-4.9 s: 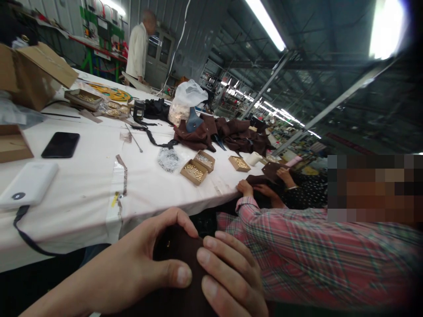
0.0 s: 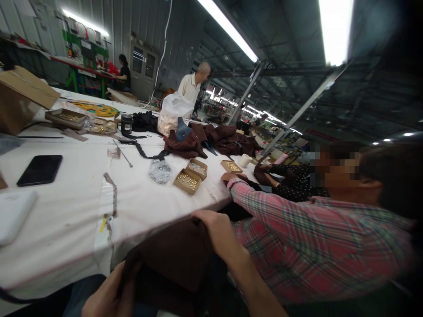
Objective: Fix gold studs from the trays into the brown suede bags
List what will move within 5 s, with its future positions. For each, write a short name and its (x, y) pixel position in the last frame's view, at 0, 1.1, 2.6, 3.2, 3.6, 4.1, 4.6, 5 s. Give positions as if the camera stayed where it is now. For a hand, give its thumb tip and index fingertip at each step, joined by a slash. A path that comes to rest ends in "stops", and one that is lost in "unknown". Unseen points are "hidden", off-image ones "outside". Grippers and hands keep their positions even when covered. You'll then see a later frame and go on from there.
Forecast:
brown suede bag with blue lining: (173, 257) (164, 215) (169, 210) (167, 222) (174, 245) (170, 266) (166, 270) (168, 271)
right hand: (198, 218)/(191, 219) (185, 199)/(182, 201) (187, 199)/(185, 202) (190, 201)/(187, 197) (197, 218)/(191, 212) (192, 226)/(185, 221) stops

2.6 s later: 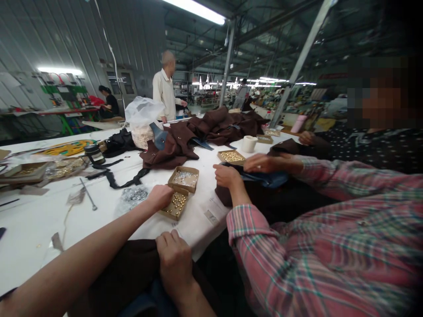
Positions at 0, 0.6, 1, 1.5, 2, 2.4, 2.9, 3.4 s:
brown suede bag with blue lining: (129, 277) (115, 312) outside outside outside outside outside outside
small gold stud: hidden hidden hidden (126, 315) outside outside outside outside
left hand: (173, 196)/(169, 197) (148, 217)/(142, 227) (130, 277)/(137, 276) outside/(134, 307) outside/(123, 316) outside outside outside
right hand: (162, 241)/(159, 249) (162, 249)/(156, 244) (162, 295)/(147, 289) outside outside outside outside outside

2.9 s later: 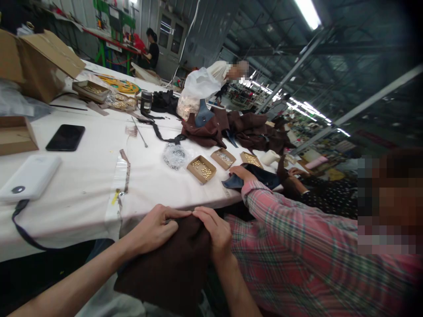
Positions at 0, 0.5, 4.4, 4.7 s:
brown suede bag with blue lining: (171, 267) (173, 272) (177, 193) (177, 204)
left hand: (175, 228)/(197, 213) (179, 232)/(195, 216) (196, 195)/(190, 169) (170, 190)/(169, 178)
right hand: (202, 220)/(194, 215) (205, 224)/(196, 216) (179, 177)/(176, 167) (168, 176)/(167, 156)

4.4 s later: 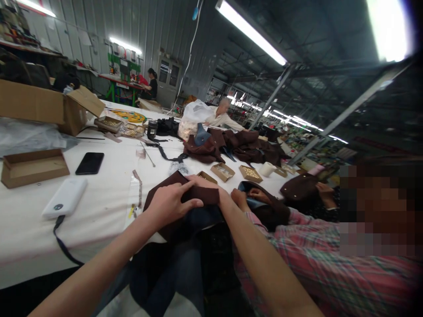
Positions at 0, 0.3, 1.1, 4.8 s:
brown suede bag with blue lining: (185, 204) (186, 214) (182, 211) (162, 216)
left hand: (202, 203)/(195, 182) (180, 201)/(179, 190) (160, 175)/(168, 177) (141, 224)/(157, 217)
right hand: (185, 190)/(182, 182) (177, 189)/(175, 173) (167, 214)/(168, 207) (172, 197)/(169, 193)

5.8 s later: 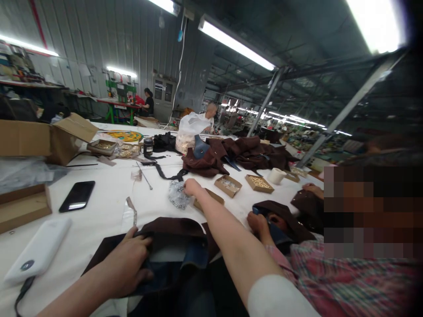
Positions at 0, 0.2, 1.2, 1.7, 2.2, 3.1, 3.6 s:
brown suede bag with blue lining: (165, 251) (164, 251) (163, 252) (155, 268) (156, 255) (156, 254) (151, 251)
right hand: (184, 192)/(185, 187) (184, 192)/(184, 190) (181, 185)/(180, 183) (148, 235)/(142, 235) (161, 236)/(154, 233) (160, 228)/(155, 230) (159, 230)/(154, 229)

